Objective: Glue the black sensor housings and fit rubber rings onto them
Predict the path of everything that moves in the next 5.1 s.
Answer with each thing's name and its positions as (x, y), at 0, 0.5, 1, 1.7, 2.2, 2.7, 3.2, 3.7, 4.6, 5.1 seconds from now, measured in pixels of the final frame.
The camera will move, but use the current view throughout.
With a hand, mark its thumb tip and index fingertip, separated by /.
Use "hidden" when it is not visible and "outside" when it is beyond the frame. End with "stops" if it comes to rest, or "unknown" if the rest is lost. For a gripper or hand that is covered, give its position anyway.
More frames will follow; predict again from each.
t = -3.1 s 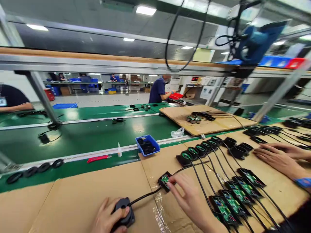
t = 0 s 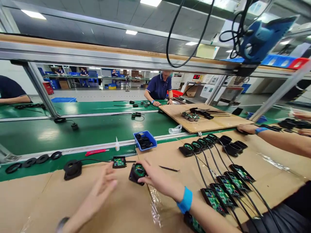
black sensor housing with cabled circuit box: (138, 173) (113, 182) (108, 208) (104, 187) (112, 195) (111, 195) (112, 197) (113, 197) (114, 195) (116, 197)
small white glue bottle: (117, 145) (117, 145) (117, 145) (118, 145) (145, 176) (141, 178) (131, 184) (129, 185) (138, 180) (127, 192)
left hand: (110, 176)/(110, 164) (117, 176)/(115, 171) (113, 195)/(115, 199) (107, 196)/(112, 180) (113, 202)/(118, 183) (112, 201)/(118, 182) (111, 203)/(119, 183) (110, 203)/(119, 183) (120, 204)/(116, 184) (124, 207)/(117, 190)
right hand: (140, 180)/(135, 165) outside/(163, 210) (154, 185)/(152, 172) (114, 143)/(116, 144) (146, 175)/(145, 173) (138, 176)/(138, 178) (125, 184)/(127, 184) (124, 187)/(123, 184) (134, 181)/(132, 177) (122, 193)/(121, 185)

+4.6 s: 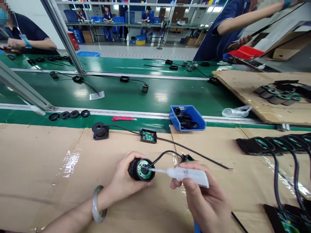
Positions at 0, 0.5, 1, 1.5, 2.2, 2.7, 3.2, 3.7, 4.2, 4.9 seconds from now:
small white glue bottle: (187, 175) (168, 185) (169, 186) (207, 156) (151, 116) (156, 117) (153, 116) (149, 115) (152, 117) (152, 117)
black rubber ring: hidden hidden hidden hidden hidden hidden hidden (183, 104) (151, 156) (134, 166)
left hand: (150, 183)/(147, 161) (159, 195)/(148, 168) (160, 194)/(148, 168) (152, 187)/(145, 165) (144, 179)/(145, 162) (144, 168)/(141, 152) (164, 119)/(160, 116) (154, 117)/(150, 116) (157, 170)/(158, 147) (138, 173)/(138, 158)
right hand: (182, 176)/(178, 169) (162, 185)/(163, 177) (163, 185)/(163, 178) (196, 156)/(202, 150) (146, 116)/(148, 113) (178, 113)/(181, 113) (176, 109)/(178, 106) (185, 104)/(184, 104) (159, 151)/(156, 151) (145, 179)/(153, 162)

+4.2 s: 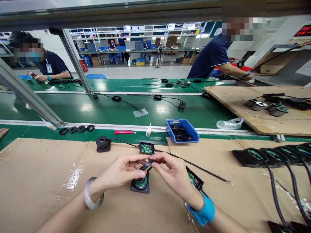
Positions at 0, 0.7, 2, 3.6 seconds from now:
black rubber ring: (146, 166) (133, 176) (141, 182) (139, 181)
left hand: (150, 177)/(153, 158) (136, 182)/(137, 168) (145, 189)/(146, 184) (128, 196)/(140, 178)
right hand: (153, 161)/(150, 161) (144, 190)/(151, 173) (153, 185)/(153, 174) (149, 203)/(141, 192)

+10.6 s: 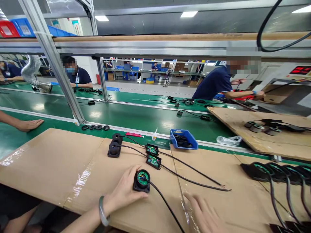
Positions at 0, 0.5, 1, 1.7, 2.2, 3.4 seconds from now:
black sensor housing with cabled circuit box: (142, 180) (145, 178) (132, 175) (146, 166) (141, 169) (142, 169)
small white glue bottle: (155, 136) (155, 136) (155, 136) (155, 134) (175, 168) (164, 178)
left hand: (146, 194)/(143, 167) (146, 188)/(145, 174) (139, 180)/(137, 168) (145, 171)/(150, 163) (144, 183)/(147, 165) (139, 176)/(148, 164)

